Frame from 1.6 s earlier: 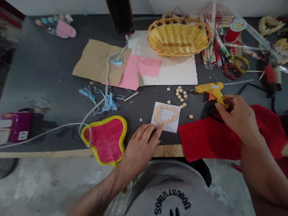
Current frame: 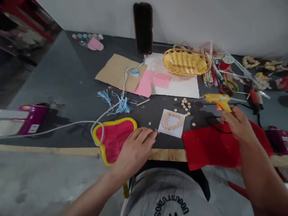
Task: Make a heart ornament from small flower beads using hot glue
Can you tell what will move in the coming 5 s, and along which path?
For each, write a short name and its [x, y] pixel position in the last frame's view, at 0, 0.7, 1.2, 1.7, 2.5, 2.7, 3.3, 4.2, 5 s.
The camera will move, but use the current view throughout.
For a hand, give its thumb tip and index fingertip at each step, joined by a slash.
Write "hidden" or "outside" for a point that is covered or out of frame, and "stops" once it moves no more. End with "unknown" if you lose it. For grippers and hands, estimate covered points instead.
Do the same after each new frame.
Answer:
yellow hot glue gun: [219, 100] [215, 109] [199, 116] [207, 116] [219, 116] [219, 114] [220, 111] [213, 112] [213, 112]
light blue tassel with loop: hidden hidden hidden hidden hidden hidden [124, 86] [183, 154] [176, 157]
left hand: [151, 140]/[157, 134] [161, 140]/[168, 132] [162, 140]/[168, 131] [142, 130]/[148, 122] [141, 99]/[145, 99] [139, 97]/[143, 97] [134, 74]/[133, 74] [188, 156]/[179, 144] [173, 160]/[178, 161]
right hand: [222, 111]/[223, 113] [209, 119]/[205, 118] [197, 124]/[197, 128] unknown

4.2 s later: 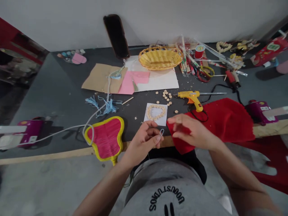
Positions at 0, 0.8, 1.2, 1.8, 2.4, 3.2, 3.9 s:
yellow hot glue gun: [191, 98] [191, 98] [191, 98] [191, 98] [191, 98] [191, 95] [169, 102]
light blue tassel with loop: [159, 136] [157, 141] [154, 135] hidden hidden [155, 131] [155, 131]
left hand: [162, 136]/[156, 128] [155, 144]/[160, 144] [150, 142]/[154, 138] [147, 137]/[154, 129] [148, 138]/[153, 131] [151, 132]/[150, 121] [151, 132]/[151, 121]
right hand: [176, 130]/[171, 121] [158, 138]/[165, 143] [155, 131]/[157, 134] [154, 122]/[158, 123] [157, 124]/[158, 125] [193, 101]/[197, 101] [171, 112]/[170, 112]

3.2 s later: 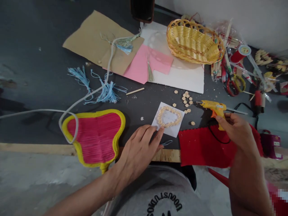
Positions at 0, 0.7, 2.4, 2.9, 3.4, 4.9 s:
yellow hot glue gun: [216, 109] [199, 117] hidden [193, 118] [198, 116] [215, 104]
right hand: [216, 117]/[217, 117] [195, 128]/[190, 125] unknown

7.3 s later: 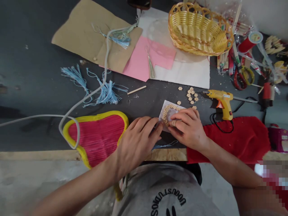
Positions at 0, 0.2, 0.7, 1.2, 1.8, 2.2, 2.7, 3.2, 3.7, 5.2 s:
left hand: [159, 136]/[161, 125] [155, 131]/[160, 122] [154, 135]/[160, 125] [154, 134]/[161, 125] [155, 121]/[166, 110] [165, 121]/[172, 119] [167, 121]/[172, 121] [167, 119]/[171, 121] [169, 119]/[171, 121] [171, 124]/[174, 122]
right hand: [169, 126]/[172, 127] [170, 126]/[173, 127] [168, 129]/[169, 122] [167, 130]/[169, 125] [174, 133]/[177, 128] [183, 128]/[185, 123] [174, 127]/[175, 127] [173, 126]/[175, 127] [173, 127]/[175, 125] [179, 126]/[180, 132]

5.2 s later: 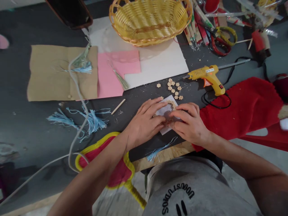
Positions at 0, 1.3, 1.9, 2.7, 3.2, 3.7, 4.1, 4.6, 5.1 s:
light blue tassel with loop: [155, 153] [155, 153] [155, 153] [165, 146] [175, 141] [179, 147] [193, 150] [178, 143] [176, 141]
left hand: [163, 124]/[167, 121] [160, 123]/[162, 119] [157, 128]/[162, 128] [164, 150]/[163, 142] [176, 150]/[176, 153] [183, 160]/[184, 144] [175, 151]/[178, 150] [163, 136]/[163, 135] [170, 129]/[172, 127]
right hand: [171, 123]/[174, 128] [171, 123]/[174, 127] [175, 125]/[173, 126] [229, 115]/[226, 122] [193, 151]/[182, 143] [185, 153]/[182, 156] [188, 149]/[185, 148] [174, 116]/[170, 115] [177, 130]/[169, 115]

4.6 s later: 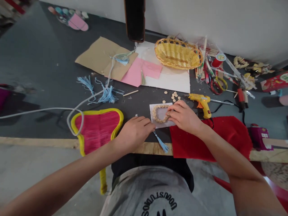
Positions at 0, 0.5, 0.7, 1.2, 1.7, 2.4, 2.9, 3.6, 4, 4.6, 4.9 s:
light blue tassel with loop: [162, 143] [161, 136] [162, 139] [163, 126] [162, 126] [165, 125] [167, 124] [167, 127] [171, 148] [168, 157] [167, 157]
left hand: [152, 129]/[153, 129] [161, 121]/[163, 123] [165, 119]/[167, 123] [163, 117]/[162, 119] unknown
right hand: [168, 118]/[165, 117] [166, 125]/[165, 113] [164, 130]/[163, 122] [166, 128]/[165, 132] [166, 129]/[165, 132] [167, 129]/[165, 131] [171, 125]/[167, 124] [177, 129]/[173, 130] [171, 131]/[168, 136] [166, 138]/[164, 142] [168, 136]/[165, 143]

